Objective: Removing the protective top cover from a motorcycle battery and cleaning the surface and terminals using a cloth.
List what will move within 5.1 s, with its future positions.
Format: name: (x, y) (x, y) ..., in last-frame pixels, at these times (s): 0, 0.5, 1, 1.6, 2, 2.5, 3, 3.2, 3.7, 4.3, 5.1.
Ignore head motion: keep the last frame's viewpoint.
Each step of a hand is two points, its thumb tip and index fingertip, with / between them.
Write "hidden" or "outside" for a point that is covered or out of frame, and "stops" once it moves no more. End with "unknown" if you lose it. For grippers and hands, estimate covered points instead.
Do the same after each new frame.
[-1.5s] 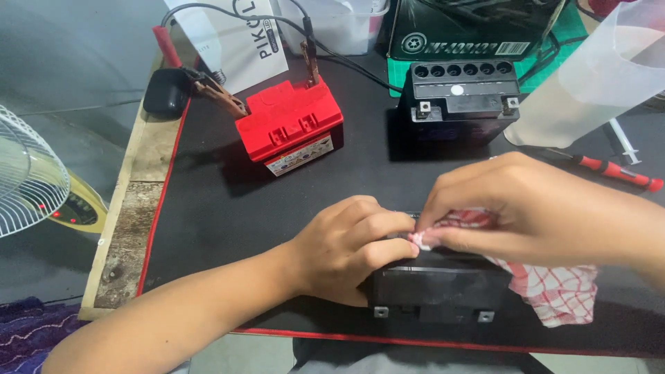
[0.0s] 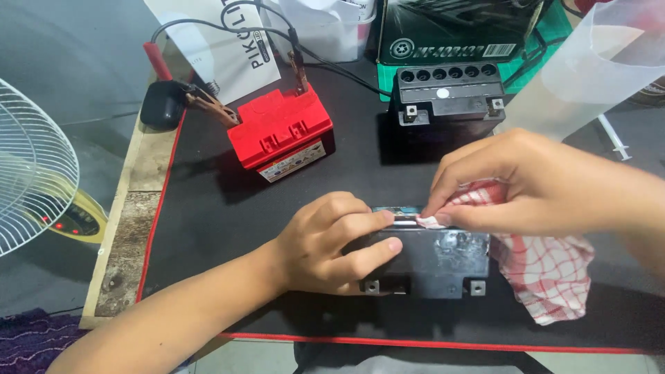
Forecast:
black battery with flat sealed top: (424, 256) (432, 277) (437, 290) (432, 264) (426, 248) (424, 232) (421, 218) (422, 219) (418, 218) (424, 222) (447, 104)
black battery with six open cell holes: (449, 104) (449, 104) (449, 104) (449, 104) (449, 104) (449, 104) (440, 105) (449, 109) (595, 185) (537, 329) (514, 318)
red and white checkered cloth: (535, 265) (536, 275) (524, 256) (549, 255) (594, 258) (603, 221) stops
left hand: (390, 280)/(395, 248) (391, 312)/(396, 312) (387, 315)/(397, 327) (396, 281)/(401, 292) (402, 283)/(402, 240) (402, 273)/(397, 218) (404, 266)/(387, 194) (405, 267)/(388, 193) (401, 260)/(388, 186) (424, 269)/(435, 176) (445, 140)/(462, 63)
right hand: (438, 220)/(432, 229) (427, 237)/(417, 232) (378, 239)/(372, 239) (489, 231)/(481, 237) (535, 217)/(533, 185) (461, 150)/(434, 64) (447, 146)/(466, 85) (457, 153)/(489, 88) (641, 166)/(643, 159) (573, 331)/(535, 271) (528, 343)/(504, 273)

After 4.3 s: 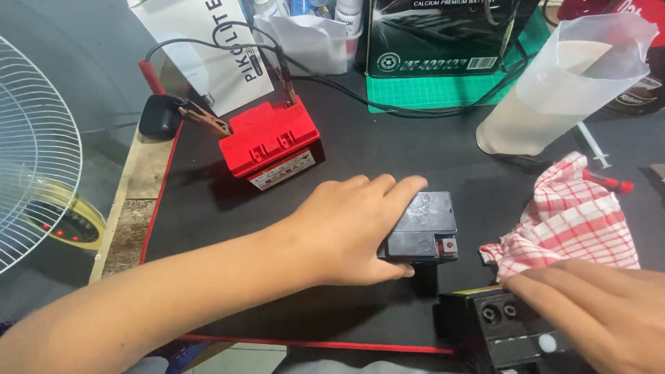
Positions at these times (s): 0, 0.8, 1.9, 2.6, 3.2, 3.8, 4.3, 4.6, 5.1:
black battery with flat sealed top: (407, 229) (429, 116) (419, 111) stops
black battery with six open cell holes: (514, 332) (499, 322) (356, 214) (365, 201) stops
red and white checkered cloth: (566, 226) (566, 226) (566, 226) (566, 226) (483, 234) (475, 232) (468, 268) (474, 233) (476, 257)
left hand: (407, 275)/(418, 184) (429, 150)/(444, 77) (358, 254)/(341, 185) (354, 246)/(340, 176) stops
right hand: (550, 335)/(514, 276) (512, 348)/(489, 278) (356, 244)/(348, 170) (500, 249)/(484, 156) (452, 241)/(431, 225) (435, 269)/(422, 251) (447, 322)/(420, 300) (445, 275)/(422, 255) (449, 310)/(424, 286)

